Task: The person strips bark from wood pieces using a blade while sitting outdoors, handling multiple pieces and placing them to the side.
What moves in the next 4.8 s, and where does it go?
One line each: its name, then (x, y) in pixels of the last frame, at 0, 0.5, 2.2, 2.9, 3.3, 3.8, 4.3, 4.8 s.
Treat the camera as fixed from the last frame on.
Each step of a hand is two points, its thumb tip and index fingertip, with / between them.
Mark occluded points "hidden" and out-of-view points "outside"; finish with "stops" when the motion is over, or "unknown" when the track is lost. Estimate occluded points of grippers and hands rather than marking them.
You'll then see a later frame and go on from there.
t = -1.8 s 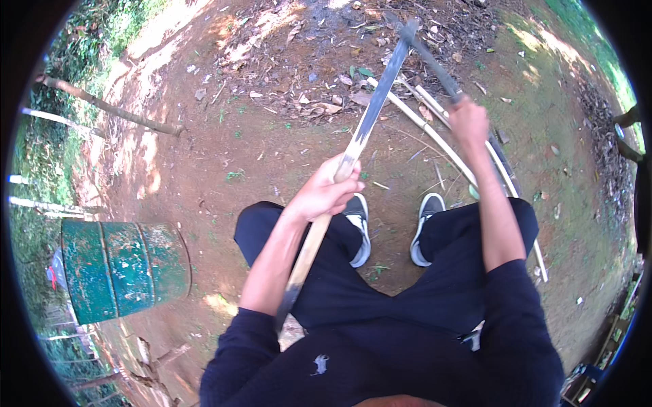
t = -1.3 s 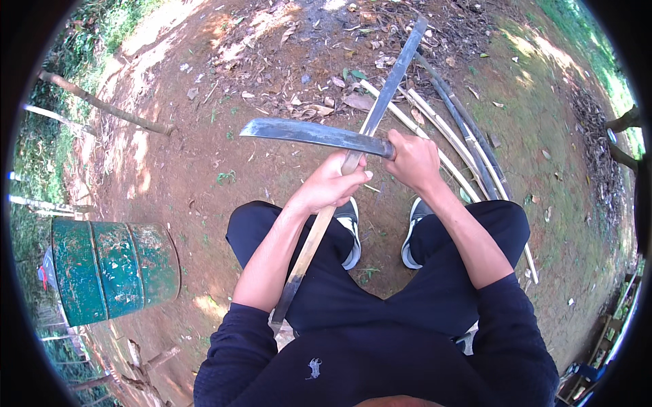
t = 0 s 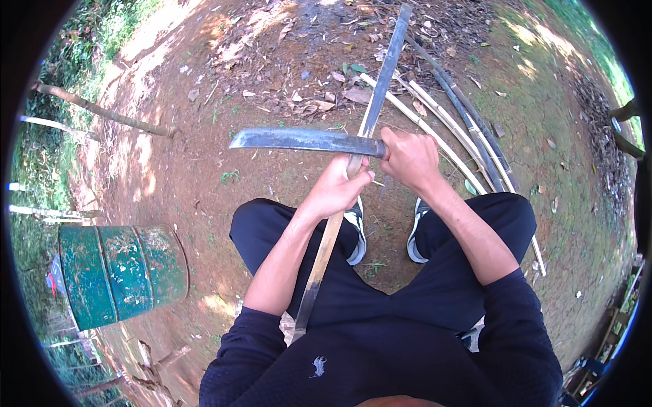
machete with dark handle: (320, 140) (374, 87) (325, 146) (333, 134) (329, 132) (340, 121) (345, 113) (326, 144)
right hand: (387, 150)/(393, 146) (418, 124)/(420, 123) (391, 158)/(397, 152) (393, 146)/(399, 143) (392, 147)/(397, 145) (402, 143)/(405, 137) (410, 128)/(412, 125) (392, 155)/(398, 149)

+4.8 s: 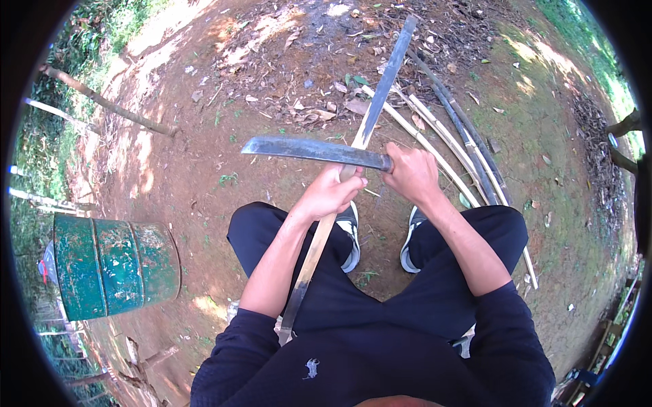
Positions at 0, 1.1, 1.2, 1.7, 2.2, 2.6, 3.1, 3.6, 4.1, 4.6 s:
machete with dark handle: (326, 152) (346, 124) (339, 128) (341, 129) (382, 92) (347, 127) (352, 119) (356, 119) (410, 78) (346, 137)
right hand: (390, 165)/(395, 160) (400, 149)/(405, 144) (398, 149)/(402, 149) (402, 139)/(406, 144) (419, 136)/(422, 135) (403, 148)/(407, 145) (405, 149)/(409, 150) (412, 140)/(416, 140) (434, 124)/(438, 124) (407, 148)/(411, 143)

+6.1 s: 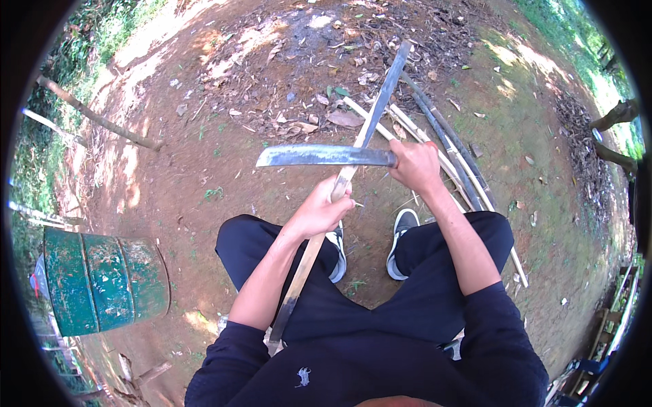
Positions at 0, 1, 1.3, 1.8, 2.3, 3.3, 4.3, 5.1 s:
machete with dark handle: (336, 156) (335, 139) (311, 161) (344, 119) (319, 156) (318, 167) (308, 161) (314, 159)
left hand: (354, 204)/(349, 194) (348, 195)/(342, 185) (349, 197)/(343, 189) (351, 195)/(345, 186) (346, 189)/(341, 183) (349, 188)/(345, 188) (350, 194)/(344, 184) (350, 193)/(346, 183)
right hand: (397, 154)/(401, 148) (390, 158)/(395, 156) (374, 176)/(379, 171) (391, 155)/(395, 151) (381, 163)/(385, 158) (379, 168)/(382, 158) (375, 169)/(378, 163) (375, 170)/(380, 163)

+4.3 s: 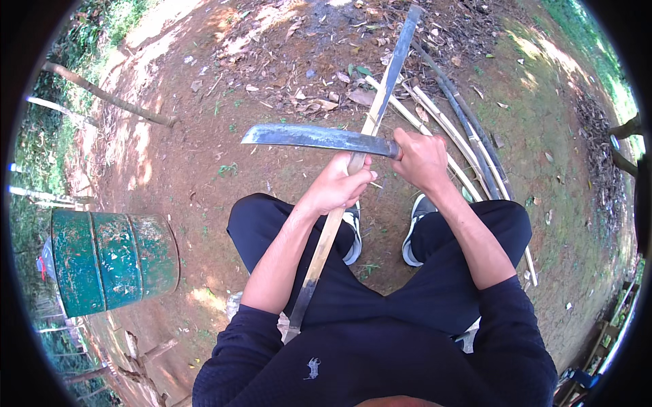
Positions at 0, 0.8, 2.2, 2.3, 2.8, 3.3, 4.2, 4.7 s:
long partly peeled bamboo strip: (357, 161) (357, 159) (357, 154) (357, 156) (365, 158) (374, 159) (366, 156) (360, 159)
machete with dark handle: (330, 138) (336, 137) (473, 62) (454, 58) (343, 131) (461, 60) (374, 90) (400, 91)
left hand: (374, 175)/(368, 164) (374, 174)/(370, 164) (369, 180)/(364, 169) (375, 175)/(370, 165) (370, 156)/(373, 170) (377, 160)/(380, 174) (372, 156)/(373, 168) (369, 158)/(370, 172)
right hand: (400, 151)/(404, 145) (399, 151)/(404, 144) (476, 106)/(476, 111) (465, 108)/(466, 111) (409, 142)/(412, 136) (470, 108)/(471, 113) (419, 131)/(423, 130) (433, 120)/(437, 120)

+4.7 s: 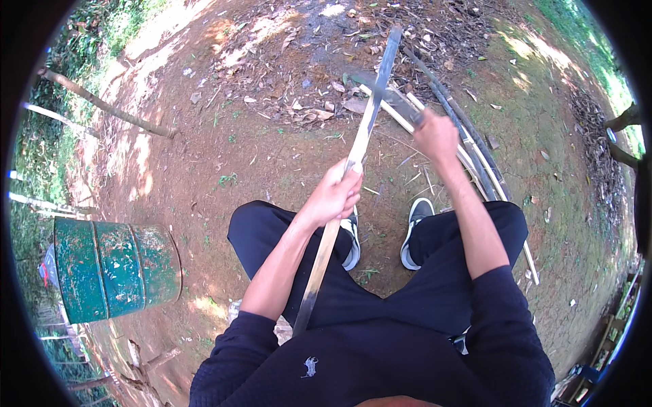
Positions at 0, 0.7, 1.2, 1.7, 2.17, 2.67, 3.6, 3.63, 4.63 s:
machete with dark handle: (390, 98) (387, 87) (349, 126) (376, 89) (341, 123) (351, 128) (342, 142) (352, 127) (343, 125)
right hand: (423, 124)/(427, 124) (416, 132)/(421, 131) (406, 143)/(411, 137) (415, 134)/(418, 133) (403, 142)/(407, 137) (411, 144)/(413, 135) (410, 135)/(416, 135) (413, 132)/(420, 132) (401, 143)/(404, 141)

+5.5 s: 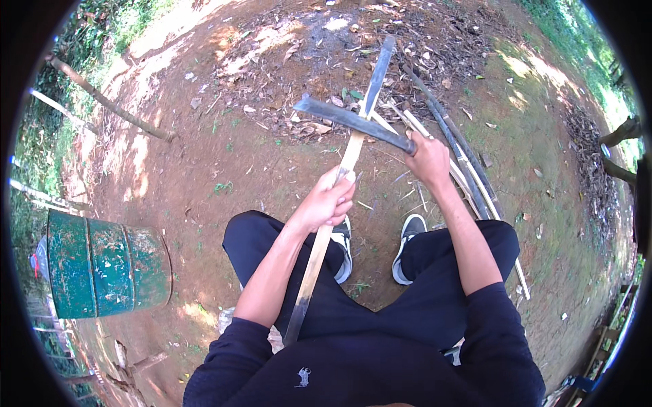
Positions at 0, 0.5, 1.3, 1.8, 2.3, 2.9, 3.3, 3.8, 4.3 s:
long partly peeled bamboo strip: (343, 175) (345, 179) (341, 178) (354, 177) (354, 183) (354, 177) (350, 184) (355, 180) (358, 185)
machete with dark handle: (362, 124) (367, 112) (383, 109) (366, 140) (356, 132) (337, 180) (396, 110) (359, 138) (357, 143)
left hand: (353, 173)/(349, 185) (354, 182)/(353, 190) (349, 181)/(346, 189) (362, 184)/(356, 194) (362, 190)/(356, 199) (360, 186)/(350, 207) (359, 189)/(354, 200) (363, 183)/(360, 194) (365, 190)/(358, 199)
right hand: (414, 145)/(418, 144) (412, 151)/(416, 149) (423, 142)/(428, 140) (411, 154)/(417, 149) (411, 147)/(417, 147) (392, 176)/(398, 168) (421, 140)/(427, 138) (413, 157)/(417, 151) (417, 154)/(421, 150)

